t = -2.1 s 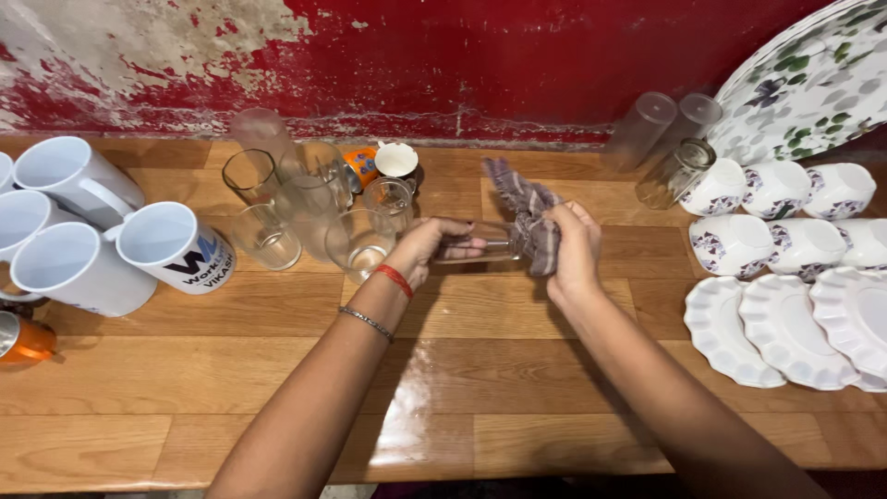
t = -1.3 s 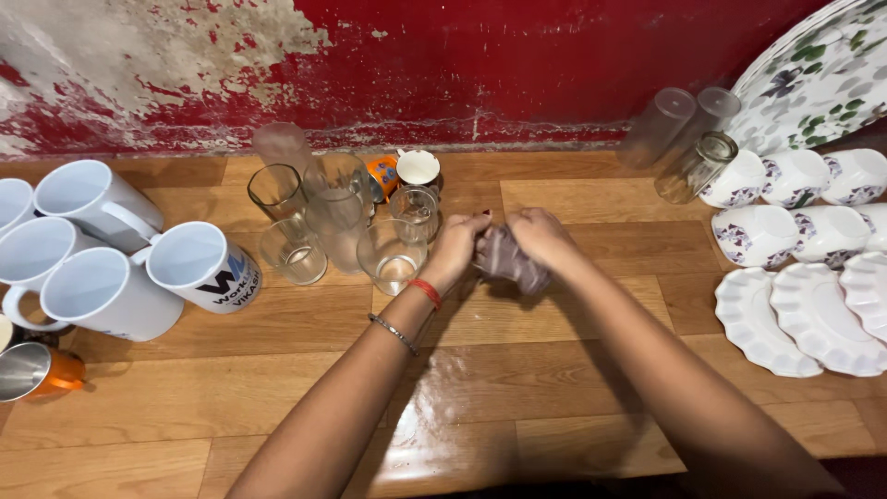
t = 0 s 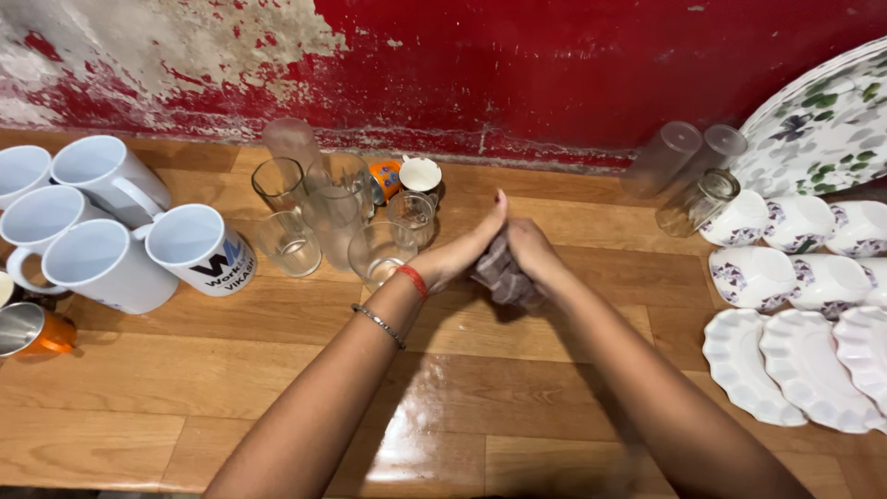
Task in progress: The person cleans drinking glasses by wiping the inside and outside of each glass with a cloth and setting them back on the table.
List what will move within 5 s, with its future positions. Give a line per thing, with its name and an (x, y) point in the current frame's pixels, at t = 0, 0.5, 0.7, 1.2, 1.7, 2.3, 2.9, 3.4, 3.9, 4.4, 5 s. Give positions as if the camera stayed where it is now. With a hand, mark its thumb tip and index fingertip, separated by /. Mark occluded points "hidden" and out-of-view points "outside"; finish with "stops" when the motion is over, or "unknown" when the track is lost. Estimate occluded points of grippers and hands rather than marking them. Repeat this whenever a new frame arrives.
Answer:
purple checked cloth: (504, 274) (511, 295) (527, 290) (554, 322) (519, 250) (520, 310) (519, 289) (549, 305) (538, 326) (574, 238) (508, 261)
tall clear drinking glass: (499, 256) (501, 266) (498, 263) (528, 287) (499, 263) (507, 263) (494, 245) (483, 242) (476, 249) (492, 265) (486, 265)
left hand: (498, 200)/(512, 225) (491, 239)/(510, 243) (496, 257)/(511, 250) (537, 273)/(537, 287) (440, 202)/(504, 231) (477, 222)/(488, 249) (510, 223)/(500, 234) (502, 227)/(483, 213) (500, 249)/(478, 228) (499, 291)/(484, 236) (494, 288)/(498, 241)
right hand: (500, 220)/(483, 236) (549, 235)/(542, 231) (561, 233)/(544, 233) (516, 250)/(516, 270) (498, 251)/(492, 236) (530, 224)/(494, 247) (519, 218)/(507, 216) (577, 249)/(573, 226) (555, 298)/(584, 298) (584, 228)/(583, 222) (471, 283)/(484, 266)

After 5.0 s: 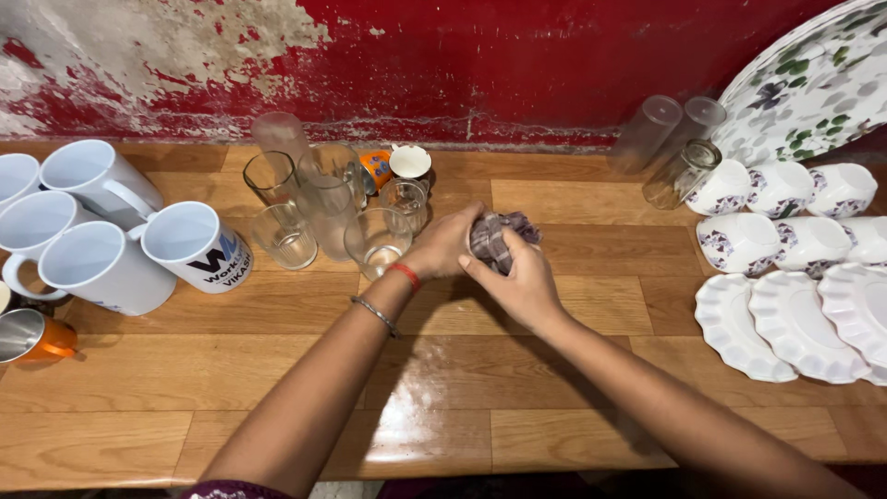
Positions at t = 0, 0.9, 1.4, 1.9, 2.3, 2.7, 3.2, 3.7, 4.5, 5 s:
purple checked cloth: (499, 236) (506, 230) (516, 214) (498, 235) (522, 211) (514, 234) (542, 213) (557, 216) (579, 201) (581, 228)
tall clear drinking glass: (478, 243) (495, 228) (504, 213) (487, 232) (507, 205) (499, 229) (529, 209) (537, 216) (566, 202) (551, 229)
left hand: (488, 265)/(488, 219) (465, 181)/(466, 194) (481, 177)/(482, 186) (466, 200)/(470, 215) (488, 171)/(479, 178) (481, 191)/(481, 217) (507, 180)/(502, 181) (512, 184)/(519, 195) (546, 176)/(545, 187) (534, 200)/(525, 228)
right hand: (464, 259)/(476, 242) (499, 241)/(504, 228) (518, 221)/(519, 211) (502, 269)/(503, 249) (532, 203)/(529, 198) (520, 263)/(519, 252) (551, 221)/(544, 207) (559, 251)/(563, 229) (591, 220)/(588, 215) (577, 263)/(587, 241)

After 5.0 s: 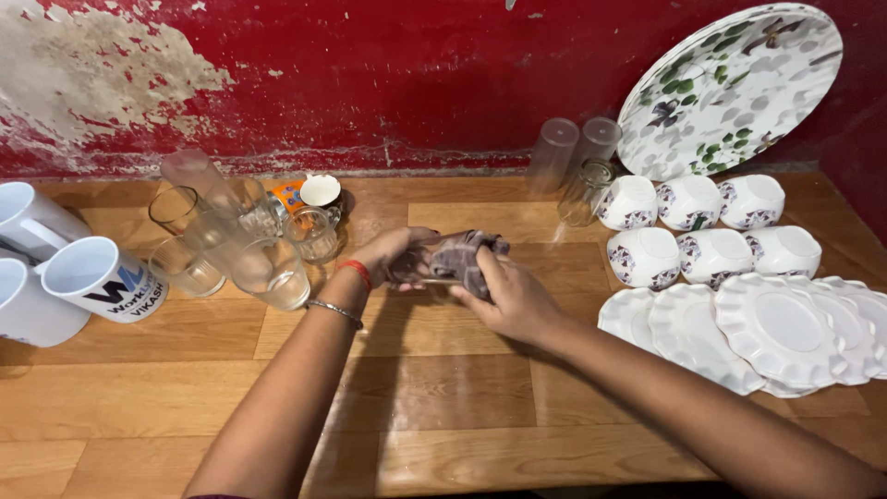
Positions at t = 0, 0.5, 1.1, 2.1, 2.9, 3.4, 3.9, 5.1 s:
purple checked cloth: (460, 259) (485, 225) (467, 235) (505, 257) (515, 271) (458, 234) (508, 238) (514, 228)
tall clear drinking glass: (443, 261) (467, 240) (443, 231) (502, 271) (495, 263) (468, 246) (472, 249) (480, 233)
left hand: (435, 233)/(430, 259) (467, 250)/(469, 254) (442, 208)/(419, 198) (470, 191)/(502, 248) (474, 261)/(488, 260) (400, 202)/(471, 216) (462, 244)/(476, 239) (443, 218)/(461, 235)
right hand: (455, 294)/(469, 271) (492, 208)/(494, 207) (469, 244)/(471, 238) (486, 221)/(483, 251) (504, 229)/(499, 254) (454, 248)/(460, 226) (534, 213)/(516, 214) (514, 207)/(513, 206)

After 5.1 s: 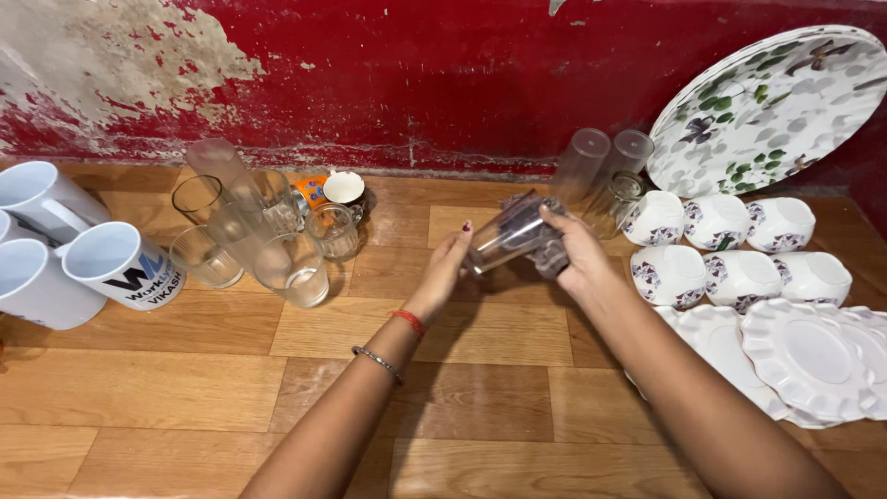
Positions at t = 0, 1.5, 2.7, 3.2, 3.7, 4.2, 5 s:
purple checked cloth: (536, 233) (455, 253) (478, 367) stops
tall clear drinking glass: (504, 237) (435, 246) (559, 197) (558, 210) (562, 210) (562, 206) (567, 204)
left hand: (469, 221)/(484, 237) (396, 209)/(400, 221) (581, 188)/(572, 153) (588, 199)/(584, 159) (587, 201)/(587, 162) (588, 203)/(574, 169) (554, 180)/(543, 160)
right hand: (541, 213)/(540, 212) (461, 279)/(453, 236) (564, 207)/(576, 163) (623, 210)/(628, 163) (629, 218)/(627, 172) (625, 212)/(637, 166) (576, 201)/(590, 158)

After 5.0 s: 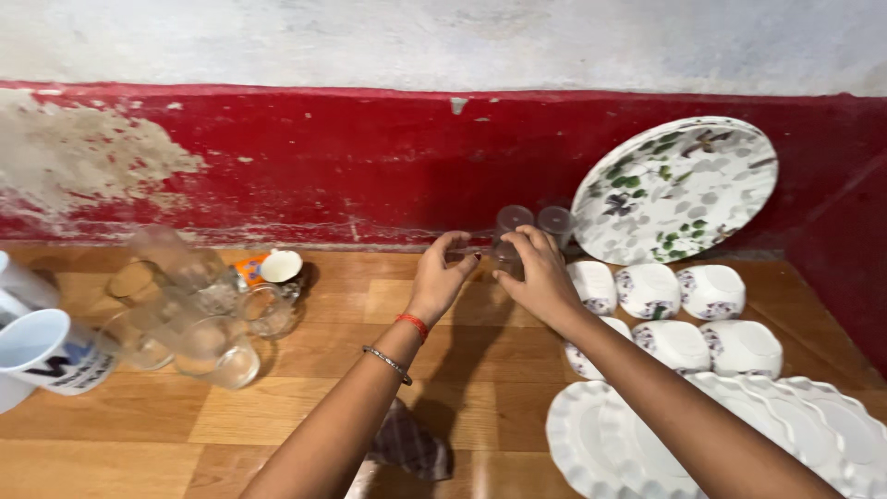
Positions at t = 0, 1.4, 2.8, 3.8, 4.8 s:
purple checked cloth: (410, 444) (410, 444) (410, 444) (402, 418) (397, 349)
tall frosted tumbler: (166, 255) (157, 258) (325, 290) (372, 360) (372, 367)
left hand: (476, 257)/(469, 238) (135, 257)/(158, 253) (294, 276)/(286, 279) (346, 338)/(365, 346) (344, 327)/(356, 348)
right hand: (498, 276)/(507, 236) (149, 268)/(160, 258) (312, 341)/(333, 272) (379, 443)/(386, 421) (371, 335)/(384, 341)

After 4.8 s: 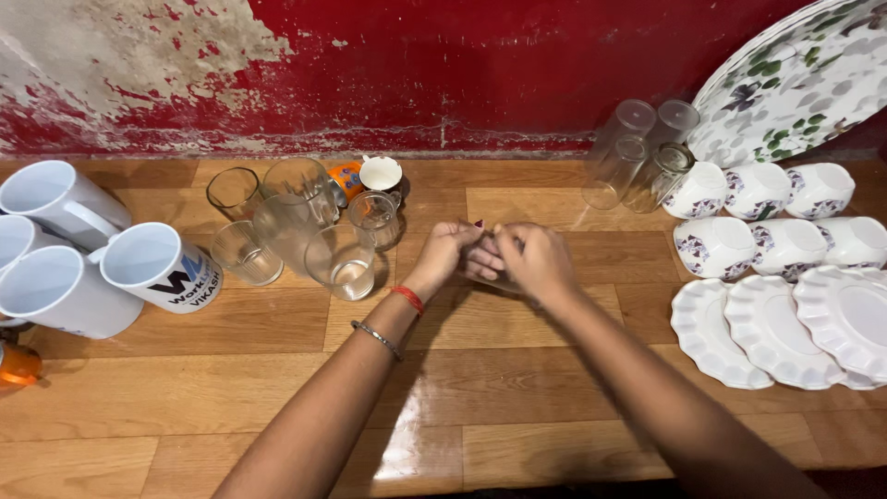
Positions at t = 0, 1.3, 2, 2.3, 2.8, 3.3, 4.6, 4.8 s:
purple checked cloth: (502, 252) (484, 257) (547, 261) (512, 230) (500, 202) (557, 252) (526, 225) (481, 187)
tall frosted tumbler: (496, 266) (491, 246) (514, 254) (536, 260) (507, 230) (529, 262) (516, 244) (508, 221)
left hand: (473, 225)/(489, 246) (466, 198)/(497, 230) (497, 234)/(511, 238) (533, 273)/(543, 266) (483, 201)/(510, 210) (483, 281)/(508, 287) (493, 263)/(512, 262) (454, 173)/(512, 193)
right hand: (503, 233)/(508, 240) (458, 202)/(462, 223) (518, 220)/(504, 237) (490, 209)/(493, 228) (502, 218)/(503, 195) (515, 222)/(509, 238) (506, 191)/(498, 210) (483, 193)/(481, 195)

